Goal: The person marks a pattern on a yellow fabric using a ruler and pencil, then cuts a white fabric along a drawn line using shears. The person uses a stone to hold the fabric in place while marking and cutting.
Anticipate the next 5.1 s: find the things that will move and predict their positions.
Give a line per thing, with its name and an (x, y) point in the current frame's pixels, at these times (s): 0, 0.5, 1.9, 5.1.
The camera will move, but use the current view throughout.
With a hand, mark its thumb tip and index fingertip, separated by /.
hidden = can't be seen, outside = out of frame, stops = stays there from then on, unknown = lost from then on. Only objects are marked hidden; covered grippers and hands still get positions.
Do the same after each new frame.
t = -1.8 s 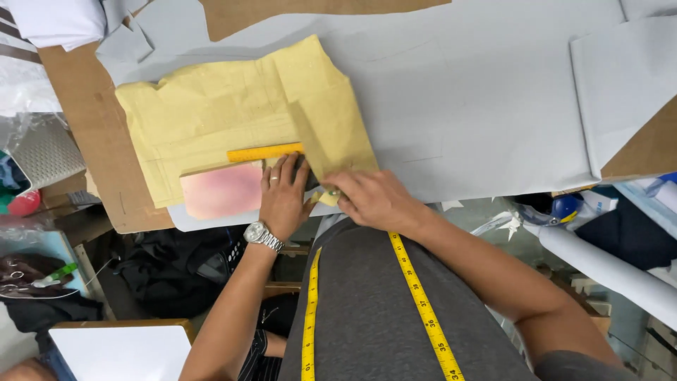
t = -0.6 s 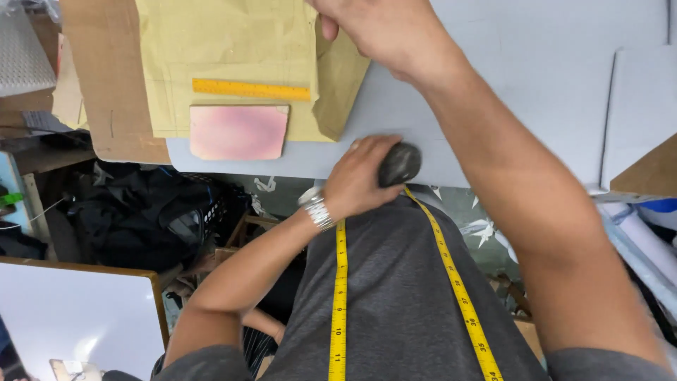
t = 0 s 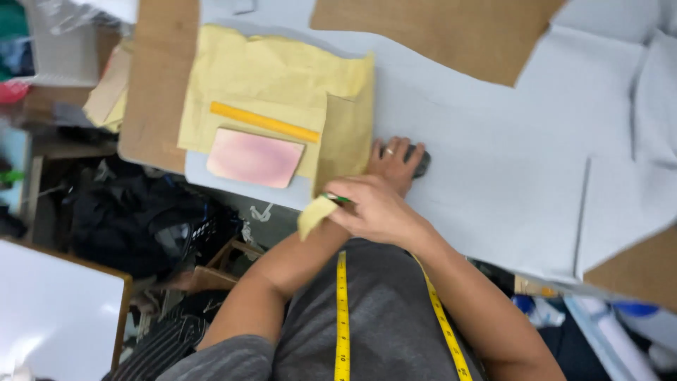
yellow fabric garment: (280, 101) (332, 113) (307, 106) hidden
pink rectangular block: (255, 158) (255, 158) (255, 158) (304, 96)
green pencil: (338, 198) (479, 171) (454, 207) hidden
left hand: (408, 173)/(422, 147) (281, 151)/(289, 146) outside (294, 128)/(320, 74)
right hand: (325, 209)/(324, 200) (457, 178)/(459, 186) (437, 210)/(434, 214) (464, 69)/(477, 71)

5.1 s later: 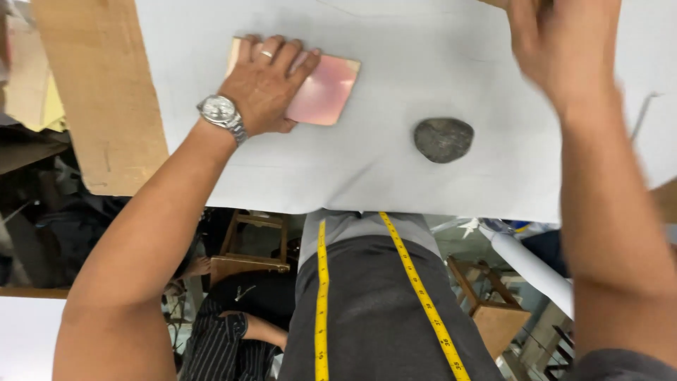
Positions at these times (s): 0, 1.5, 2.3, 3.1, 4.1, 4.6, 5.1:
pink rectangular block: (296, 83) (282, 78) stops
orange-yellow ruler: hidden (509, 122) (498, 127) (491, 129) (661, 60) stops
green pencil: hidden (527, 175) outside (623, 75) stops
metal tailor's shears: hidden hidden hidden hidden outside (658, 67) (535, 174)
left hand: (291, 124)/(314, 50) (311, 187)/(286, 162) (462, 180)/(478, 162) (489, 151)/(485, 149) (564, 182)/(574, 159) (509, 232)/(504, 224) (543, 193)/(540, 181)
right hand: (518, 25)/(541, 30) (505, 175)/(517, 161) outside outside outside unknown

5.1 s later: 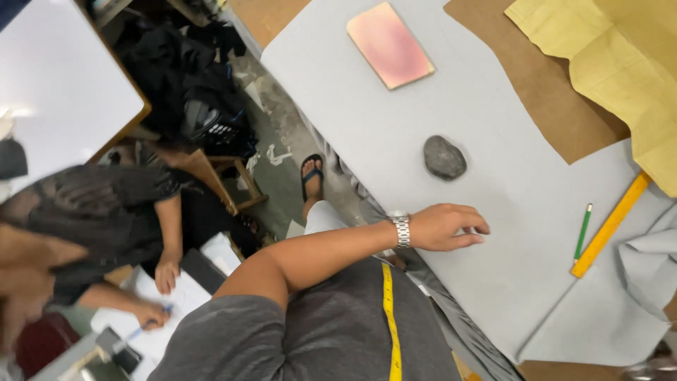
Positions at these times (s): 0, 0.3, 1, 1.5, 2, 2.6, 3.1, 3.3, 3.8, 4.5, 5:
metal tailor's shears: (486, 217) (403, 203) (333, 76) outside (281, 27) outside (250, 11) (237, 6) (254, 20) (263, 33) (273, 37)
left hand: (481, 239)/(485, 235) (412, 179)/(437, 187) (354, 58)/(354, 71) outside outside (276, 22)/(288, 33) (275, 21)/(290, 35) (276, 22)/(290, 34) (279, 31)/(287, 39) stops
right hand: (602, 333)/(588, 330) (409, 212)/(395, 221) (310, 124)/(316, 113) (273, 28)/(285, 23) (251, 15)/(247, 30) outside outside outside outside outside (271, 4)/(253, 7)

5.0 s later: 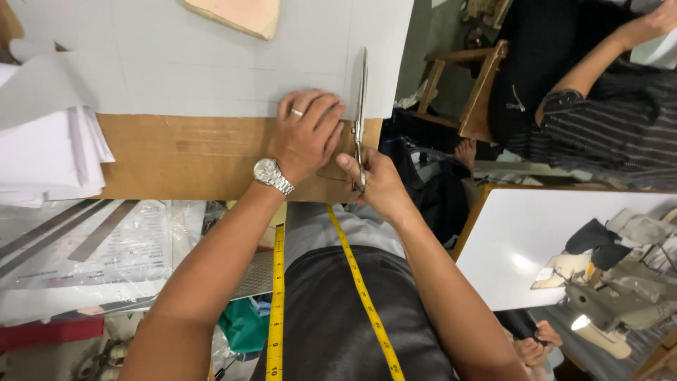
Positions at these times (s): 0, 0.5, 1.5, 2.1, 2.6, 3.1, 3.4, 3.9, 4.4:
metal tailor's shears: (360, 124) (363, 93) (370, 33) outside outside outside outside outside outside
left hand: (342, 124)/(345, 107) (339, 126)/(345, 108) (338, 135)/(348, 120) stops
right hand: (335, 153)/(348, 173) (341, 121)/(351, 145) (346, 53)/(355, 97) outside/(360, 51) outside/(364, 3) outside outside outside outside

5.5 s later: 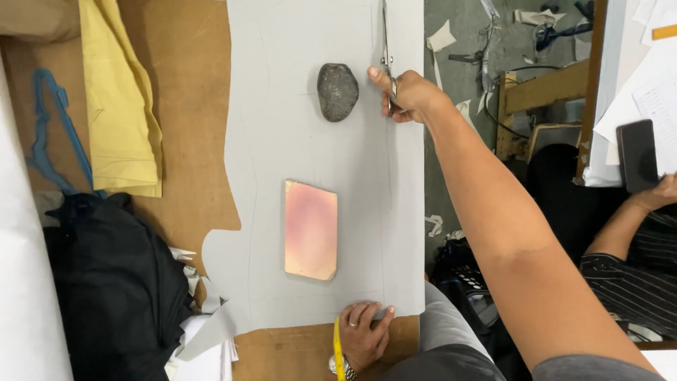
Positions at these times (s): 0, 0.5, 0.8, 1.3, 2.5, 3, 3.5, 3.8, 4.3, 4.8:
metal tailor's shears: (387, 58) (403, 62) (414, 58) (451, 13) outside outside outside outside outside (416, 3)
left hand: (384, 327)/(390, 310) (387, 327)/(396, 311) (391, 327)/(398, 311) (445, 97)/(428, 78) (405, 23)/(384, 14) (406, 22)/(384, 14) (407, 22)/(385, 14) (407, 23)/(385, 13) (406, 19)/(385, 12) (363, 9)/(353, 2)
right hand: (365, 66)/(382, 102) (387, 61)/(402, 97) (407, 58)/(424, 89) (468, 14)/(487, 29) outside outside outside outside (455, 8)/outside (445, 20)/(463, 1)

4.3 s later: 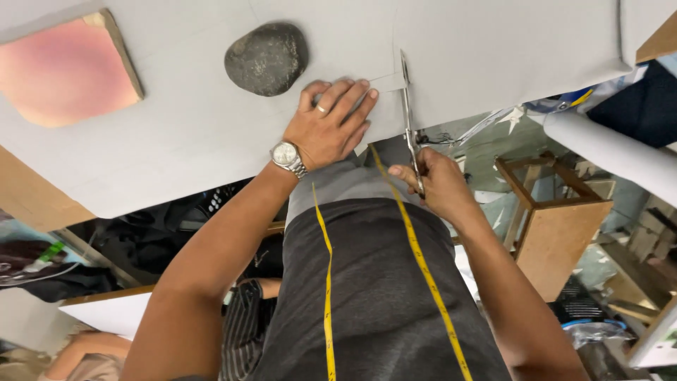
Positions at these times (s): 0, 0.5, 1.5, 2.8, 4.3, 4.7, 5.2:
metal tailor's shears: (410, 127) (401, 121) (386, 107) (364, 77) (416, 76) (478, 58) (486, 34)
left hand: (372, 123)/(379, 94) (370, 70)/(376, 51) (383, 21)/outside (383, 19)/outside (401, 15)/outside (423, 32)/outside (422, 20)/outside
right hand: (392, 169)/(414, 178) (379, 163)/(401, 172) (352, 137)/(375, 164) (321, 91)/(329, 119) (406, 107)/(391, 137) (472, 105)/(487, 111) (481, 88)/(516, 80)

